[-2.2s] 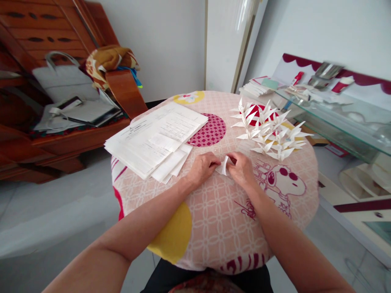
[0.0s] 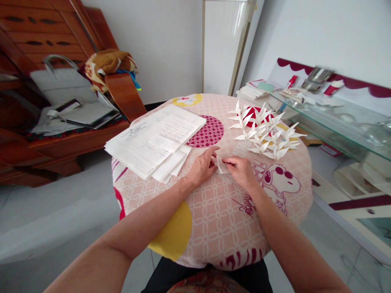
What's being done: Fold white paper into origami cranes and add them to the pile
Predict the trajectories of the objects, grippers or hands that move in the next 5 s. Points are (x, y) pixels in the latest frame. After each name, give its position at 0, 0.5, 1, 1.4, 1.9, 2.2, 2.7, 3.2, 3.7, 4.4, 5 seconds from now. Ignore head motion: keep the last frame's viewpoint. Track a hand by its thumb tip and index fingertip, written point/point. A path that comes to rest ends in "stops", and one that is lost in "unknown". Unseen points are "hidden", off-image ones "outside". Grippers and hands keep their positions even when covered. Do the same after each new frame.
left hand: (213, 166)/(220, 152) (216, 158)/(219, 156) (221, 161)/(220, 160) (221, 166)/(223, 163) (216, 166)/(223, 165) (216, 165)/(223, 164) (220, 168)/(223, 165) (220, 170)/(223, 165) (219, 167)/(223, 167) (213, 164)/(216, 163) (210, 162)/(210, 163)
right hand: (228, 165)/(219, 164) (231, 166)/(221, 165) (228, 170)/(224, 172) (232, 171)/(229, 174) (231, 171)/(230, 175) (231, 171)/(224, 165) (231, 170)/(225, 170) (231, 171)/(225, 170) (235, 172)/(227, 174) (220, 183)/(221, 167) (218, 184)/(219, 168)

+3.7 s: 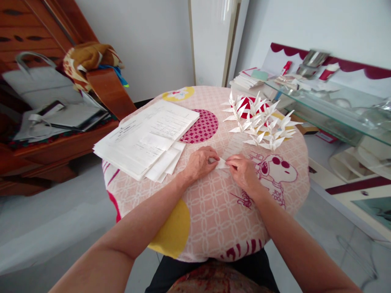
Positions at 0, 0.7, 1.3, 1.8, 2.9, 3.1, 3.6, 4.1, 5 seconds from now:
partly folded white origami paper: (221, 164) (215, 162) stops
left hand: (215, 162)/(219, 162) (208, 159)/(211, 158) (205, 157)/(206, 158) (204, 158)/(204, 159) (202, 155)/(198, 160) (201, 156)/(199, 160) (201, 156)/(199, 160) (199, 157)/(204, 160) (202, 158)/(203, 159)
right hand: (232, 165)/(223, 168) (216, 178)/(217, 161) (215, 179)/(215, 163) (216, 180)/(216, 163) (216, 180)/(212, 166) stops

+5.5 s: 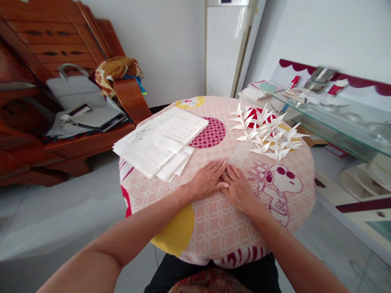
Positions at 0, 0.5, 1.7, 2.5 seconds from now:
left hand: (229, 186)/(227, 166) (224, 192)/(218, 168) (218, 181)/(210, 163) (219, 172)/(222, 169)
right hand: (222, 185)/(219, 170) (225, 187)/(227, 170) (229, 184)/(228, 171) (225, 173)/(223, 177)

